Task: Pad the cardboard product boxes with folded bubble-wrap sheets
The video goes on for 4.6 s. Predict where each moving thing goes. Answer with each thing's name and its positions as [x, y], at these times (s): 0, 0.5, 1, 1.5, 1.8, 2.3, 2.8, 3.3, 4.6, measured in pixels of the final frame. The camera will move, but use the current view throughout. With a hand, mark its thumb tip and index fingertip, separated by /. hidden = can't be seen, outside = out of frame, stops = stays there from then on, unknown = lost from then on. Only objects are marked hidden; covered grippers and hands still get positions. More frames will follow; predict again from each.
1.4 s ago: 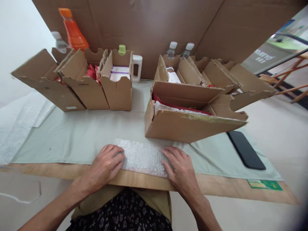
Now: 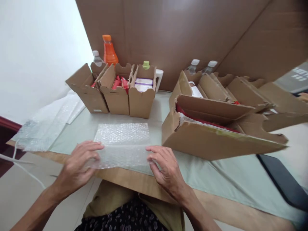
bubble-wrap sheet: [123, 146] [129, 149] [132, 149] [128, 150] [131, 153] [134, 159] [133, 159] [143, 157] [140, 150]
left hand: [96, 161]/[100, 161] [120, 148]/[128, 143] [127, 153]/[130, 140] [115, 183]/[122, 152] [103, 164]/[110, 163] [112, 152]/[112, 150] [111, 153]/[106, 154] [133, 132]/[138, 124] [132, 162]/[135, 152]
right hand: [154, 158]/[148, 161] [141, 152]/[135, 145] [151, 167]/[147, 152] [153, 167]/[148, 169] [158, 173]/[154, 178] [162, 164]/[160, 151] [155, 156]/[156, 154] [152, 183]/[151, 165] [150, 168]/[142, 164]

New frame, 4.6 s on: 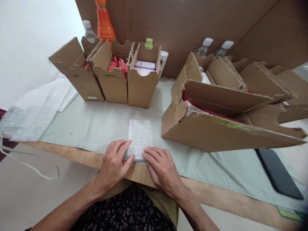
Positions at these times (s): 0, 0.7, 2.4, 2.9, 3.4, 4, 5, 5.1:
bubble-wrap sheet: [140, 141] [141, 145] hidden [191, 114] [191, 114] [194, 113] [148, 116] [148, 116]
cardboard box with red-and-white snack bags: [221, 122] [221, 122] [221, 122] [221, 122] [221, 122] [221, 122] [231, 143] [224, 155]
left hand: [131, 154]/[134, 143] [131, 147]/[134, 143] [165, 166]/[173, 151] unknown

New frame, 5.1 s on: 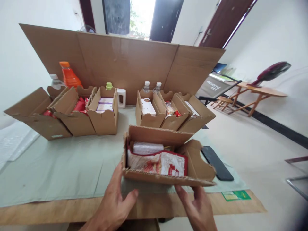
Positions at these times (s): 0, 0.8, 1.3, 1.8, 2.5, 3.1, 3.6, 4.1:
cardboard box with red-and-white snack bags: [164, 160] [114, 148] [113, 141] [123, 129] [128, 115] [119, 110] stops
cardboard box with white-and-purple packs: [104, 111] [104, 111] [104, 111] [104, 111] [104, 111] [104, 111] [101, 110] [122, 167]
left hand: [130, 182]/[124, 159] [106, 204]/[94, 176] [122, 194]/[108, 169] [137, 183]/[128, 157] [143, 147]/[136, 129] [121, 160]/[123, 144] [85, 170]/[88, 161] [78, 179]/[65, 162]
right hand: [174, 178]/[176, 174] [142, 138]/[142, 129] [134, 137]/[136, 125] [146, 134]/[139, 130] [148, 135]/[142, 133] [138, 135]/[135, 133] [104, 116]/[102, 116] [164, 173]/[162, 161]

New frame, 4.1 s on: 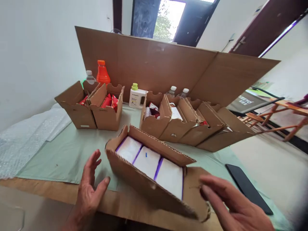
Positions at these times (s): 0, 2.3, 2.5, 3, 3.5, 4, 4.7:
cardboard box with white-and-purple packs: [154, 172] [163, 140] stops
long bubble-wrap sheet: hidden [77, 157] [101, 175] [155, 181] [150, 179] [164, 189] [140, 177]
left hand: [106, 173]/[95, 154] [98, 169]/[102, 172] [122, 202]/[127, 195] [111, 170]/[115, 165] [118, 164]/[115, 164] [143, 199]/[150, 186] [123, 168]/[125, 154]
right hand: [206, 191]/[202, 177] [129, 201]/[133, 170] [130, 184]/[132, 169] [195, 176]/[197, 169] [185, 182]/[186, 185] [193, 187]/[197, 175] [156, 178]/[154, 173]

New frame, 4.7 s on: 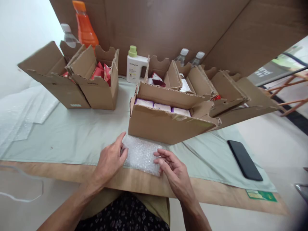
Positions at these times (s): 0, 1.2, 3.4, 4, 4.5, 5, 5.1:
cardboard box with white-and-purple packs: [168, 116] [168, 116] [168, 116] [172, 130] [158, 123] [107, 127] [105, 124]
long bubble-wrap sheet: [142, 156] [145, 159] [97, 118] stops
left hand: [124, 148]/[125, 134] [124, 147]/[121, 149] unknown
right hand: [160, 158]/[157, 152] [163, 158]/[164, 159] [217, 106]/[208, 110] [195, 149]/[194, 137] [181, 145]/[182, 132] [140, 118]/[144, 100] [139, 112]/[143, 94]

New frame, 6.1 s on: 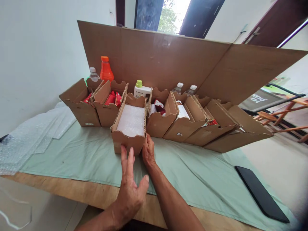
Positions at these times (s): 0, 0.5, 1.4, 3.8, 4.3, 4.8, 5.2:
cardboard box with white-and-purple packs: [130, 125] [136, 110] [135, 107] stops
cardboard box with red packets: [110, 103] [110, 103] [107, 103] [172, 139] stops
bubble-wrap sheet: hidden hidden hidden [23, 135] [35, 140] [108, 185] [152, 184]
left hand: [143, 173]/[131, 149] [147, 140]/[138, 122] [102, 144]/[93, 133] [29, 146]/[25, 149] [46, 137]/[35, 148] [127, 174]/[122, 184] [131, 192]/[134, 194]
right hand: [144, 134]/[140, 130] [145, 135]/[142, 134] [113, 112]/[112, 102] unknown

